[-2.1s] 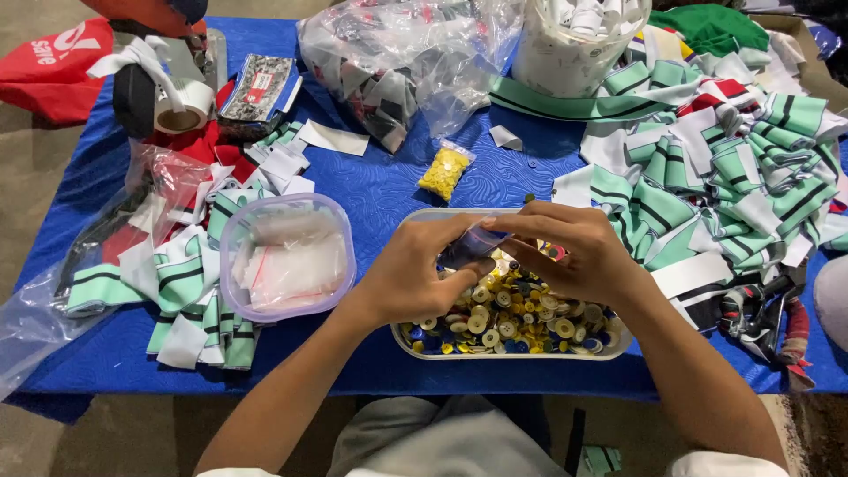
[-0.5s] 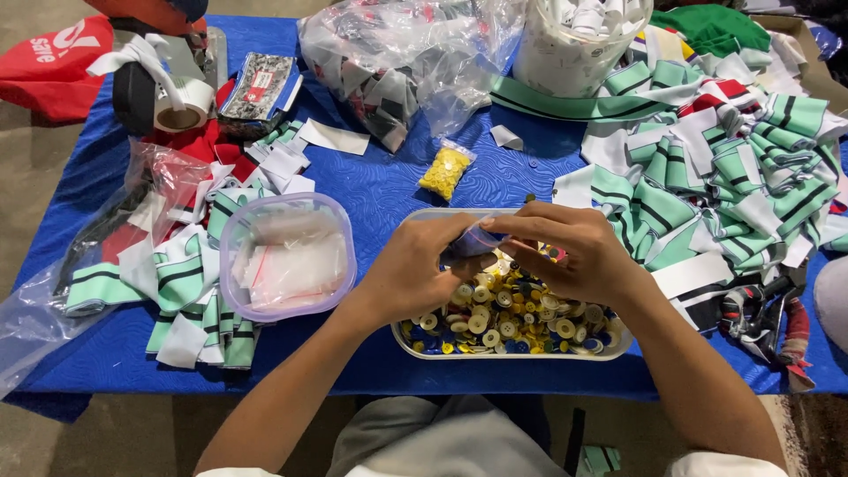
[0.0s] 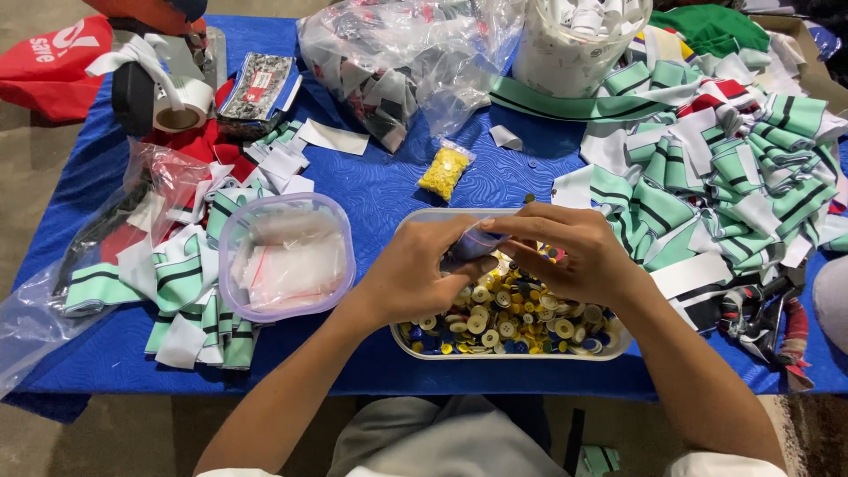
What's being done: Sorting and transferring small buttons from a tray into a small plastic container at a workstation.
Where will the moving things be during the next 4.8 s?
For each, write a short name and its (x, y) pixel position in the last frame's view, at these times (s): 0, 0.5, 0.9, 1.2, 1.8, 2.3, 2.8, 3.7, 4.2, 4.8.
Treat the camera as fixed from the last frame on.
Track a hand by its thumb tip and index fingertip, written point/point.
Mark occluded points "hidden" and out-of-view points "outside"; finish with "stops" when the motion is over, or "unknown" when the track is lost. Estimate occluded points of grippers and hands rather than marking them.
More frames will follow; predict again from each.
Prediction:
small clear zip bag of blue buttons: (473, 244) (472, 237) (463, 232) (462, 238) (463, 235) (465, 235) (469, 237) (471, 247) (457, 226) (461, 233)
left hand: (495, 266)/(495, 243) (492, 257)/(497, 225) (488, 248)/(482, 211) (498, 257)/(480, 227) (489, 251)/(481, 229) (492, 255)/(482, 230) (496, 254)/(485, 230) (498, 274)/(495, 235) (483, 246)/(481, 222) (491, 254)/(484, 227)
right hand: (505, 244)/(482, 221) (511, 240)/(497, 203) (498, 268)/(481, 247) (486, 320)/(470, 276) (504, 258)/(484, 237) (499, 257)/(488, 249) (502, 236)/(495, 243) (519, 235)/(511, 234) (477, 325)/(471, 273) (504, 250)/(480, 238)

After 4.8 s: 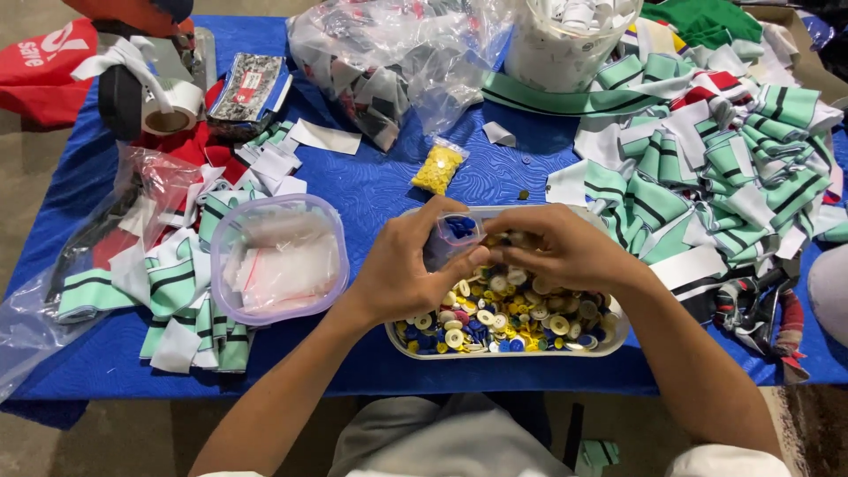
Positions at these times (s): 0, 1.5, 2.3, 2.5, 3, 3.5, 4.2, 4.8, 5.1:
left hand: (484, 255)/(476, 227) (477, 248)/(470, 223) (480, 253)/(471, 222) (480, 252)/(471, 222) (478, 252)/(471, 221) (478, 252)/(472, 221) (482, 253)/(468, 224) (487, 262)/(477, 232) (479, 254)/(476, 207)
right hand: (498, 250)/(474, 238) (504, 246)/(469, 240) (516, 251)/(476, 243) (519, 248)/(483, 235) (489, 273)/(470, 279) (485, 295)/(469, 292) (506, 236)/(488, 226) (507, 235)/(488, 224) (514, 223)/(493, 207)

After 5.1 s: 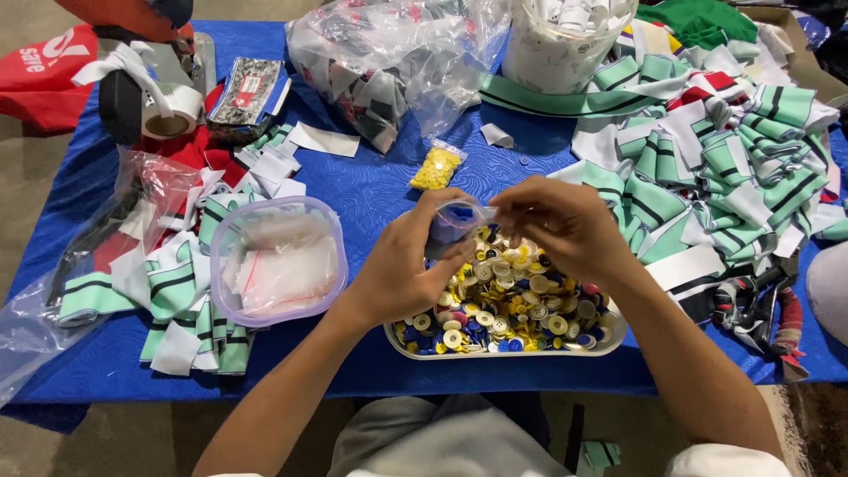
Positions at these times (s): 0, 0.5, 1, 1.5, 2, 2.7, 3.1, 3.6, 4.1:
small clear zip bag of blue buttons: (453, 223) (446, 217) (444, 219) (442, 220) (447, 220) (462, 240) (463, 252) (447, 230) (451, 238)
left hand: (477, 253)/(474, 206) (472, 240)/(472, 201) (469, 234)/(458, 191) (468, 234)/(457, 183) (469, 236)/(463, 184) (482, 254)/(478, 230) (490, 271)/(475, 240) (482, 250)/(470, 227) (483, 255)/(472, 236)
right hand: (511, 222)/(491, 206) (509, 257)/(496, 253) (487, 280)/(470, 267) (502, 244)/(473, 235) (480, 284)/(468, 278) (497, 230)/(484, 221) (515, 223)/(491, 221) (499, 284)/(485, 286) (506, 291)/(485, 291)

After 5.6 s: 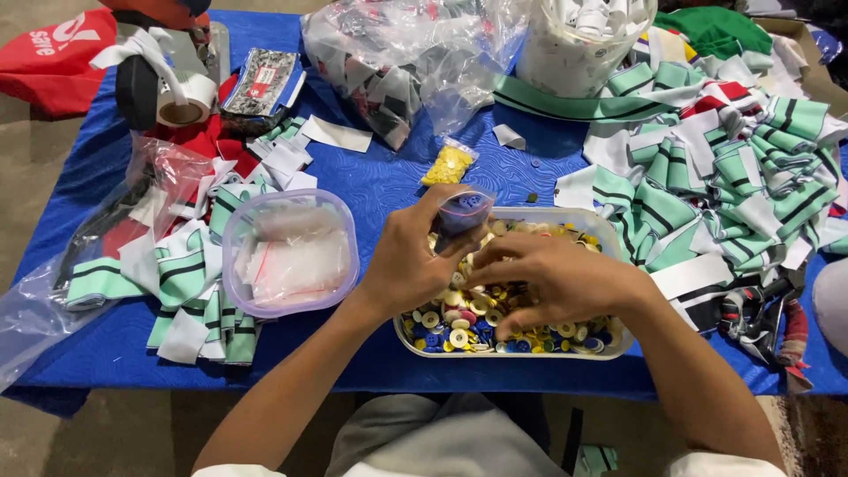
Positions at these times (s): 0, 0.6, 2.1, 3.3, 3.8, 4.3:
small clear zip bag of blue buttons: (462, 215) (468, 224) (466, 225) (482, 233) (480, 240) (479, 245)
left hand: (487, 232)/(481, 198) (497, 245)/(484, 215) (491, 241)/(490, 213) (491, 251)/(501, 213) (496, 263)/(501, 218) (503, 265)/(509, 220)
right hand: (492, 345)/(472, 287) (510, 251)/(490, 238) (492, 279)/(490, 270) (528, 224)/(518, 220) (527, 232)/(514, 229) (511, 260)/(484, 228)

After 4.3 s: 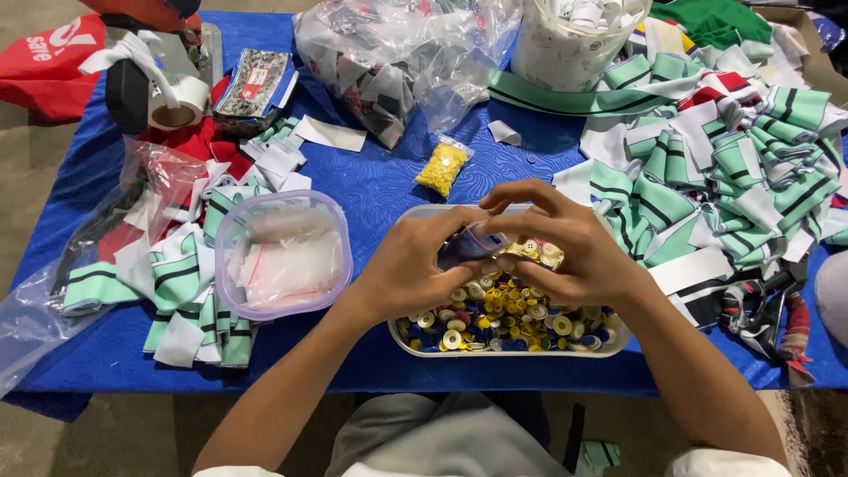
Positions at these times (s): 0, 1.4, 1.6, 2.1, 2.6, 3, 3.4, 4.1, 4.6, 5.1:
left hand: (495, 264)/(500, 219) (486, 260)/(489, 225) (478, 263)/(486, 231) (482, 252)/(486, 225) (494, 264)/(481, 230) (488, 252)/(475, 224) (491, 258)/(479, 228) stops
right hand: (503, 259)/(475, 228) (504, 254)/(481, 220) (493, 266)/(466, 227) (502, 256)/(483, 228) (520, 244)/(497, 213) (482, 326)/(460, 286) (489, 307)/(488, 298) (510, 239)/(478, 236) (514, 246)/(478, 228) (518, 243)/(484, 225)

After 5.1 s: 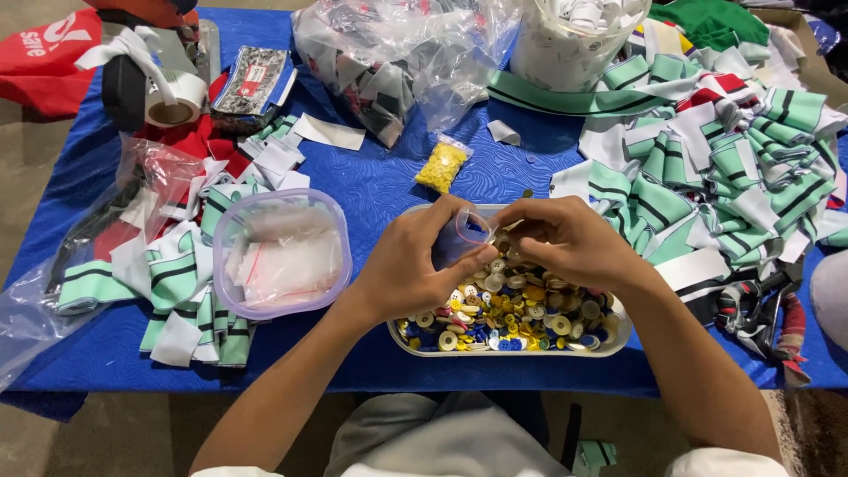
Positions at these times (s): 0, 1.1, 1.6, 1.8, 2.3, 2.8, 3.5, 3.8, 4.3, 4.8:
small clear zip bag of blue buttons: (461, 236) (464, 236) (468, 246) (468, 250) (469, 240) (460, 226) (455, 210) (455, 204) (458, 213) (457, 218)
left hand: (493, 257)/(480, 230) (495, 256)/(482, 231) (504, 262)/(484, 234) (505, 273)/(489, 240) (484, 267)/(491, 222) (488, 248)/(474, 212) (474, 239)/(470, 181) (471, 232)/(469, 167) (473, 232)/(476, 211) (476, 235)/(463, 222)
right hand: (518, 243)/(485, 224) (512, 248)/(486, 232) (514, 235)/(506, 218) (508, 246)/(507, 233) (512, 262)/(490, 241) (495, 270)/(484, 270) (490, 274)/(482, 276) (504, 253)/(480, 245) (488, 323)/(479, 310) (492, 351)/(454, 320)

